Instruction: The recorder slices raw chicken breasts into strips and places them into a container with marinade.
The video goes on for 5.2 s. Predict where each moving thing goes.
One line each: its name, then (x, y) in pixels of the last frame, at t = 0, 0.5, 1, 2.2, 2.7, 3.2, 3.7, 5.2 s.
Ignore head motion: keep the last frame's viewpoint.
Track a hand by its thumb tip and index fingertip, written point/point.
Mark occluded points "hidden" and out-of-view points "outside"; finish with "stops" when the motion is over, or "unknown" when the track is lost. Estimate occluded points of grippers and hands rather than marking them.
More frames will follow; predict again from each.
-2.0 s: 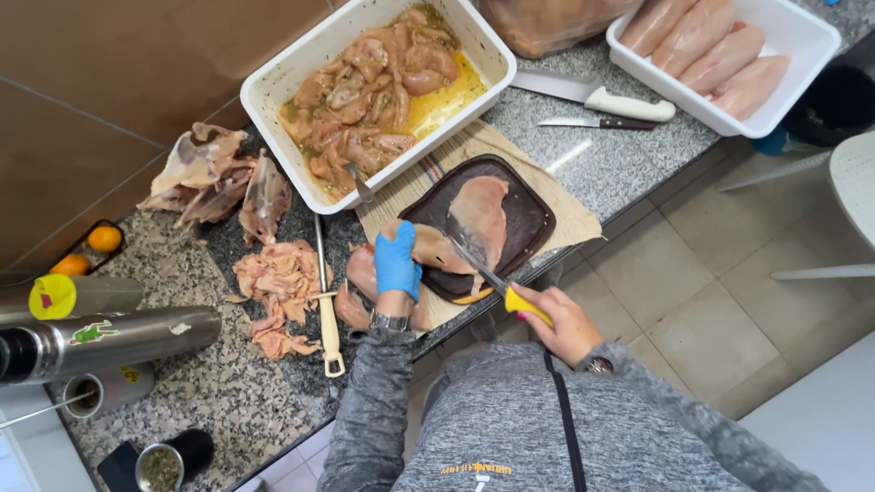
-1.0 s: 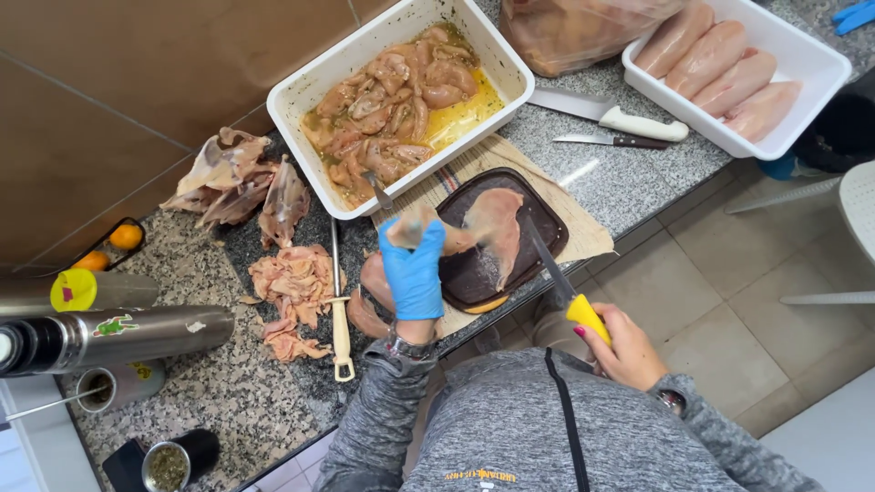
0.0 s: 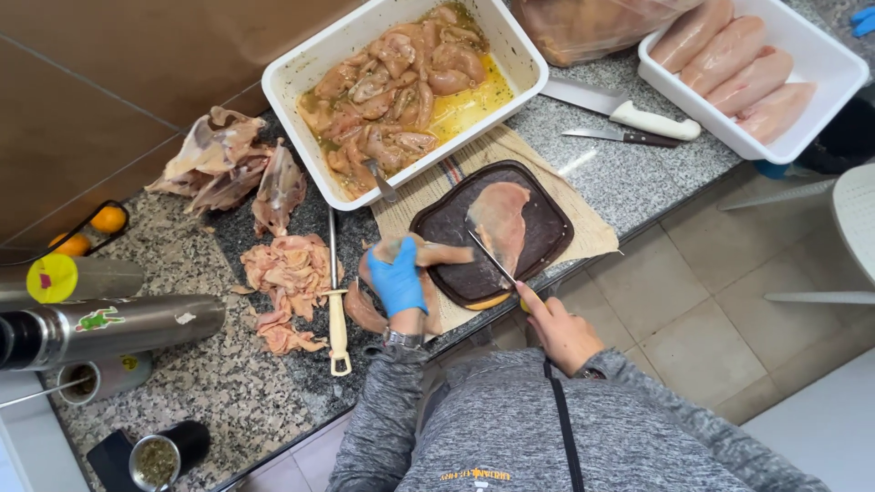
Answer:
yellow-handled knife: (513, 282) (585, 277) (603, 210) (607, 208) (622, 213) (623, 221) (612, 219) (573, 254)
large raw chicken slice: (421, 251) (415, 218) (492, 24) (479, 98) stops
raw chicken breast piece: (499, 220) (499, 220) (499, 220) (499, 220) (499, 220) (523, 229) (513, 228) (506, 220)
left hand: (407, 243)/(398, 245) (416, 205)/(399, 188) (490, 22)/(479, 15) (439, 244)/(441, 240) (402, 253)/(405, 250) (550, 214)/(541, 164) (524, 207)/(503, 194) (516, 308)/(483, 310)
right hand: (529, 323)/(521, 285) (603, 302)/(617, 279) (619, 225)/(624, 197) (619, 231)/(635, 203) (640, 233)/(646, 222) (629, 248)/(641, 232) (620, 245)/(630, 229) (590, 275)/(593, 258)

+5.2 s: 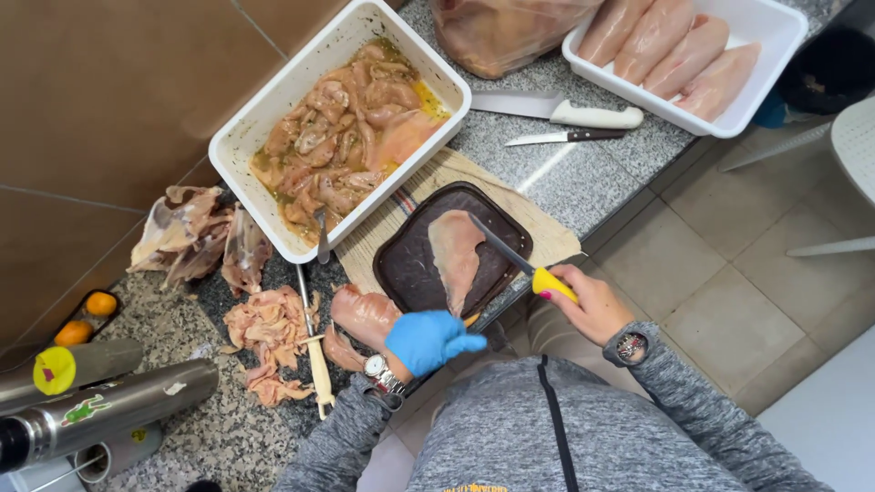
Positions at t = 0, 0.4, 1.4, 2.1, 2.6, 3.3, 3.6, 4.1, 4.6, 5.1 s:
yellow-handled knife: (532, 272) (556, 250) (514, 258) (508, 252) (518, 253) (517, 258) (529, 248) (535, 245) (514, 252) (494, 239)
raw chicken breast piece: (457, 251) (461, 256) (465, 237) (461, 230) (461, 231) (464, 231) (457, 262) (452, 255) (452, 228) (447, 219)
left hand: (478, 339)/(449, 344) (492, 246)/(460, 178) (489, 256)/(448, 217) (496, 254)/(453, 213) (475, 248)/(441, 212) (486, 252)/(455, 213) (465, 235)/(465, 204) (470, 208)/(463, 192) (496, 261)/(453, 218) (498, 253)/(454, 213)
right hand: (550, 292)/(553, 271) (568, 274)/(573, 251) (533, 283)/(526, 253) (528, 278)/(522, 247) (538, 278)/(532, 250) (535, 283)/(529, 253) (546, 273)/(541, 245) (553, 271)/(549, 244) (535, 273)/(526, 247) (510, 259)/(502, 232)

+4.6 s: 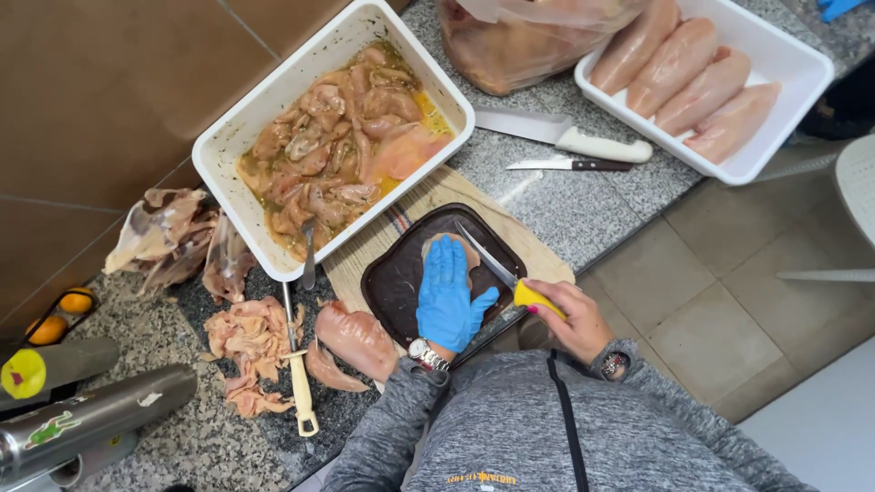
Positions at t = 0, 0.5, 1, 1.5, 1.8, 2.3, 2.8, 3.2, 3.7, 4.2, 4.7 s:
yellow-handled knife: (515, 284) (495, 269) (497, 290) (492, 298) (495, 312) (492, 331) (515, 363) (582, 348) (518, 324) (505, 340) (502, 273)
raw chicken breast piece: (453, 256) (450, 249) (461, 261) (462, 266) (462, 263) (467, 269) (464, 269) (469, 277) (457, 262) stops
thin raw chicken slice: hidden hidden hidden hidden hidden hidden hidden hidden (415, 258) (399, 305) (331, 179)
left hand: (495, 291)/(454, 244) (498, 284)/(455, 239) (499, 280)/(463, 236) (492, 278)/(462, 235) (492, 279)/(462, 239) (491, 272)/(463, 235) (450, 248)/(451, 220) (485, 254)/(458, 247) (406, 258)/(410, 259) (372, 298)/(359, 292) (312, 164)/(291, 159)
right hand: (535, 308)/(527, 280) (511, 291)/(503, 262) (519, 309)/(507, 283) (509, 315)/(500, 290) (512, 330)/(504, 304) (508, 353)/(503, 329) (538, 384)/(530, 361) (597, 380)/(593, 350) (542, 349)/(533, 320) (528, 360)/(520, 328) (529, 295)/(519, 262)

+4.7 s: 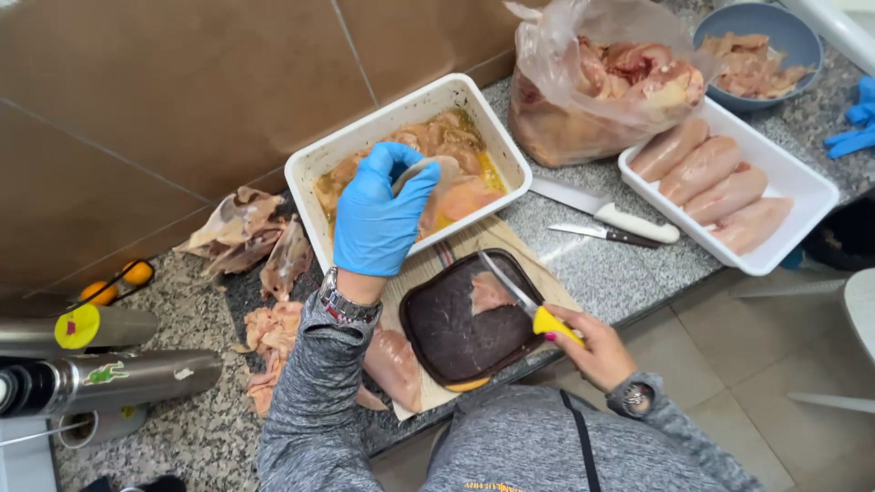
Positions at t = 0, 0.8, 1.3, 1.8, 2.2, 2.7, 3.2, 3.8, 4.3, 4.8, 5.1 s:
yellow-handled knife: (535, 312) (512, 191) (405, 179) (445, 166) (518, 173) (598, 278) (617, 310) (601, 317) (531, 357) (523, 351) (511, 341)
thin raw chicken slice: (432, 186) (359, 179) (296, 180) (347, 190) (335, 183) stops
left hand: (433, 166)/(416, 161) (344, 149)/(331, 149) (283, 155)/(268, 154) (312, 168)/(305, 167) (362, 189)/(363, 182) (503, 295)/(509, 282) (499, 291)/(489, 292) (480, 301)/(483, 307) (500, 326)/(481, 288) (506, 326)/(473, 284) (508, 325)/(474, 283)
right hand: (556, 335)/(551, 304) (560, 207)/(523, 182) (431, 176)/(421, 171) (482, 165)/(460, 159) (550, 199)/(542, 171) (621, 316)/(626, 286) (638, 347)/(645, 318) (620, 356)/(620, 333) (550, 390)/(546, 360) (538, 385)/(536, 355) (526, 374)/(525, 344)

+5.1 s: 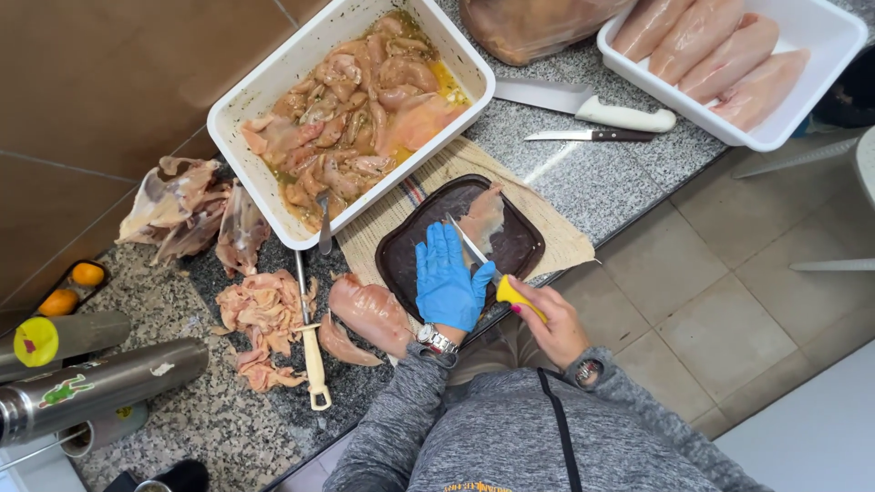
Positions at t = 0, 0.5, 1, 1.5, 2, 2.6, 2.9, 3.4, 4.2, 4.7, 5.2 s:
yellow-handled knife: (499, 279) (524, 284) (507, 276) (505, 278) (503, 291) (508, 306) (511, 310) (520, 319) (580, 342) (540, 328) (563, 345)
raw chicken breast piece: (479, 221) (476, 224) (480, 216) (479, 212) (479, 218) (477, 227) (475, 230) (483, 238) (493, 263) (483, 262) (480, 272)
left hand: (492, 264)/(448, 225) (491, 263)/(443, 229) (499, 258)/(450, 220) (497, 257)/(451, 219) (499, 259)/(451, 221) (483, 262)/(446, 225) (486, 262)/(446, 224) (477, 246)/(454, 208) (470, 310)/(478, 300) (457, 314)/(463, 305) (456, 325)/(463, 314)
right hand: (519, 310)/(514, 280) (542, 315)/(536, 284) (529, 307)/(522, 276) (523, 307)/(516, 275) (522, 320)/(515, 290) (529, 334)/(521, 309) (532, 339)/(525, 312) (543, 344)/(535, 318) (611, 373)/(596, 340) (566, 359)/(550, 328) (592, 377)/(573, 345)

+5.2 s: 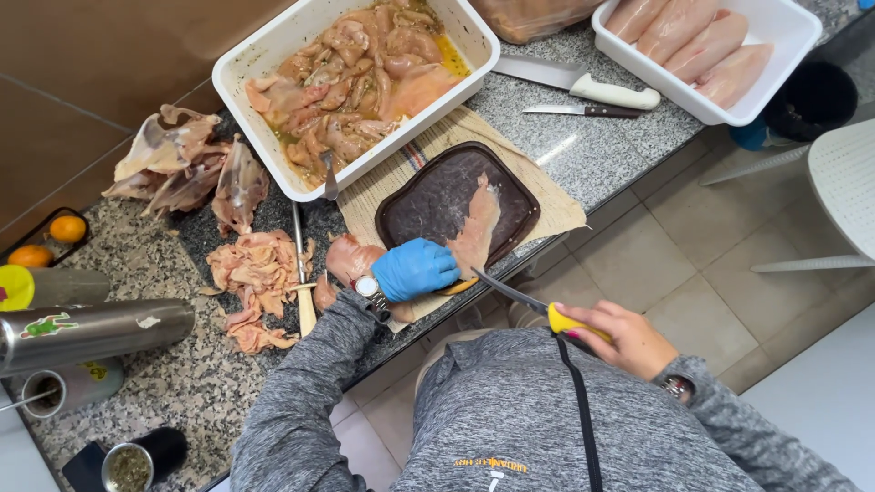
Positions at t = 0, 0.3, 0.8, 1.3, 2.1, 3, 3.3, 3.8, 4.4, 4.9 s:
yellow-handled knife: (548, 310) (590, 298) (590, 212) (574, 196) (582, 204) stops
raw chicken breast piece: (476, 228) (480, 232) (478, 239) (462, 262) (381, 291) (388, 265) (390, 259) (385, 274) (323, 165) (346, 13)
metal fork: (330, 175) (330, 175) (330, 175) (330, 175) (361, 120) (432, 71) (431, 81) (426, 106) (421, 134) hidden
left hand: (446, 287)/(454, 276) (450, 302)/(463, 288) (463, 264)/(436, 253) (461, 270)/(452, 263) (381, 296)/(370, 288) (385, 268)/(376, 258) (383, 268)/(375, 257) (378, 277)/(368, 265) (335, 168)/(314, 157) outside
right hand: (576, 336)/(559, 306) (621, 324)/(612, 295) (622, 225)/(621, 198) (591, 193)/(575, 166) (381, 104)/(373, 108) (447, 55)/(435, 61) (450, 55)/(432, 64) (458, 36)/(458, 37) (455, 126)/(442, 126) (431, 77)/(418, 65)

